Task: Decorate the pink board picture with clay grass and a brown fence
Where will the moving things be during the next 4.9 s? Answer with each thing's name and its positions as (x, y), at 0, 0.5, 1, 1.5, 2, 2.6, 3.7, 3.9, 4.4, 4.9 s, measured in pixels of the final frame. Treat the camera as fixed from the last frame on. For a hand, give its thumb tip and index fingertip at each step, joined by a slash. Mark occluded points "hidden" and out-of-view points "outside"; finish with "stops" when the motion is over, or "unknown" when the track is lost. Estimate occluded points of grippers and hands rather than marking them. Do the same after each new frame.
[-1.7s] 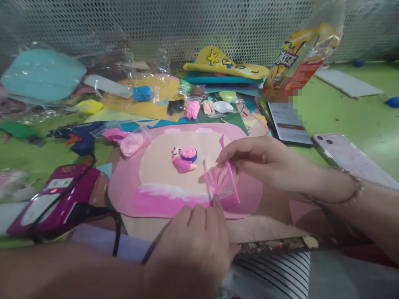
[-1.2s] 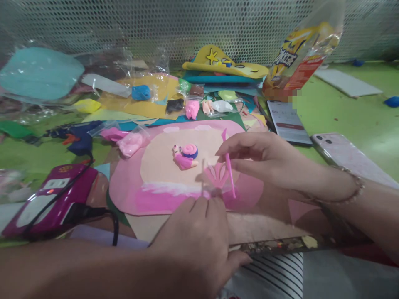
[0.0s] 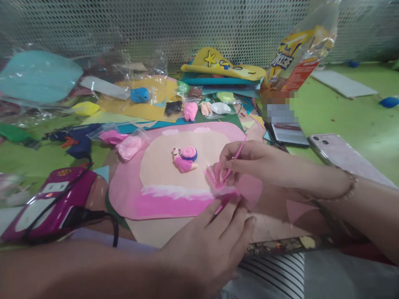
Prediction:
pink sculpting tool: (235, 159) (239, 148) (240, 148) (240, 149) (241, 149) (241, 151) stops
left hand: (243, 266)/(253, 219) (247, 264)/(232, 200) (246, 265)/(229, 197) (247, 265)/(228, 197) (247, 265)/(228, 200) (249, 266)/(235, 198) (245, 263)/(237, 209) (244, 263)/(236, 210) (245, 264)/(237, 209) (247, 267)/(239, 207)
right hand: (224, 167)/(224, 172) (228, 155)/(228, 158) (228, 153)/(228, 158) (228, 153)/(227, 158) (229, 155)/(227, 158) (234, 159)/(232, 160) (231, 164)/(229, 163) (231, 164)/(229, 164) (232, 164)/(230, 163) (232, 162)/(229, 160)

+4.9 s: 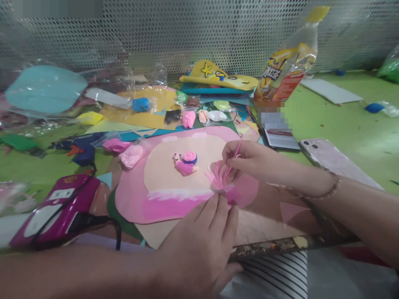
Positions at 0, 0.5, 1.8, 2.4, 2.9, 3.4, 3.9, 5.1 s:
pink sculpting tool: (234, 157) (245, 146) hidden hidden hidden hidden hidden (251, 145)
bag of light pink clay: (132, 154) (132, 154) (132, 154) (134, 156) (140, 152) (119, 147) (115, 143) (203, 196)
left hand: (245, 268)/(237, 210) (247, 252)/(234, 195) (249, 247)/(237, 186) (130, 161)/(129, 151) (140, 162)/(142, 158) (122, 128)/(138, 144) (113, 121)/(127, 142) (228, 205)/(212, 189)
right hand: (229, 167)/(226, 166) (238, 150)/(234, 147) (236, 141)/(233, 145) (235, 139)/(227, 145) (234, 144)/(226, 149) (228, 150)/(220, 155) (227, 149)/(220, 154) (213, 189)/(217, 200)

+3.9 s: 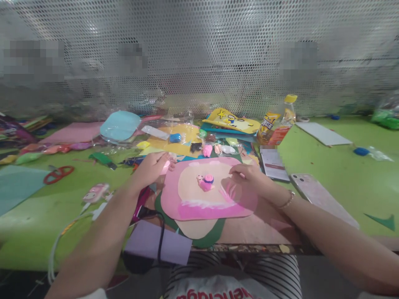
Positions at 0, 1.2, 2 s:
bag of light pink clay: (167, 165) (218, 204) (218, 208)
left hand: (172, 155)/(174, 165) (233, 207)/(224, 200) (220, 192)/(219, 204)
right hand: (235, 175)/(230, 178) (225, 199)/(226, 207) (226, 200)/(234, 207)

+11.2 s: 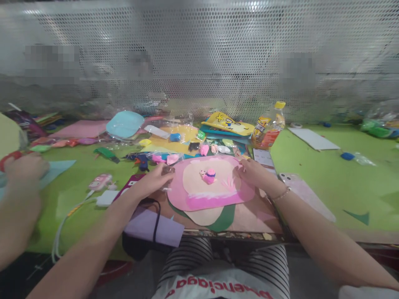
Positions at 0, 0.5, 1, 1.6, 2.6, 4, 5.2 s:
bag of brown clay: (167, 170) (198, 164) (198, 161) (200, 166) (205, 174) (206, 178) (207, 180)
left hand: (177, 173)/(172, 170) (206, 156)/(204, 156) (203, 161)/(196, 160) (206, 165)/(200, 162) (212, 177)/(203, 181) (214, 175)/(207, 183) (211, 176)/(207, 184)
right hand: (241, 168)/(239, 165) (208, 173)/(210, 172) (208, 172)/(207, 175) (208, 175)/(211, 179) (202, 184)/(210, 184) (208, 180)/(211, 186) (210, 179)/(212, 188)

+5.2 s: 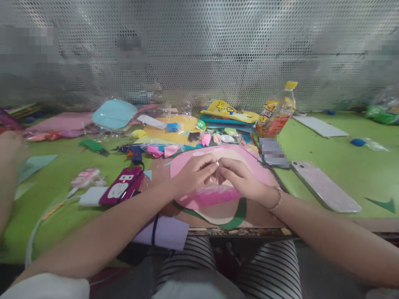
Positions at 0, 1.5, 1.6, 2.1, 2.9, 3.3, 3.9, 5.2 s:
bag of brown clay: (213, 170) (217, 171) (217, 172) (215, 169) (215, 169) (217, 169) (213, 162) (215, 163)
left hand: (219, 165)/(214, 175) (230, 186)/(219, 169) (230, 187)/(219, 169) (224, 170)/(216, 176) (216, 166)/(218, 174) (217, 168)/(220, 170) (213, 165)/(206, 180) (223, 174)/(219, 153)
right hand: (217, 169)/(220, 179) (224, 172)/(225, 175) (223, 173)/(226, 177) (217, 176)/(223, 178) (219, 171)/(222, 180) (219, 176)/(225, 185) (221, 168)/(227, 180) (224, 164)/(221, 164)

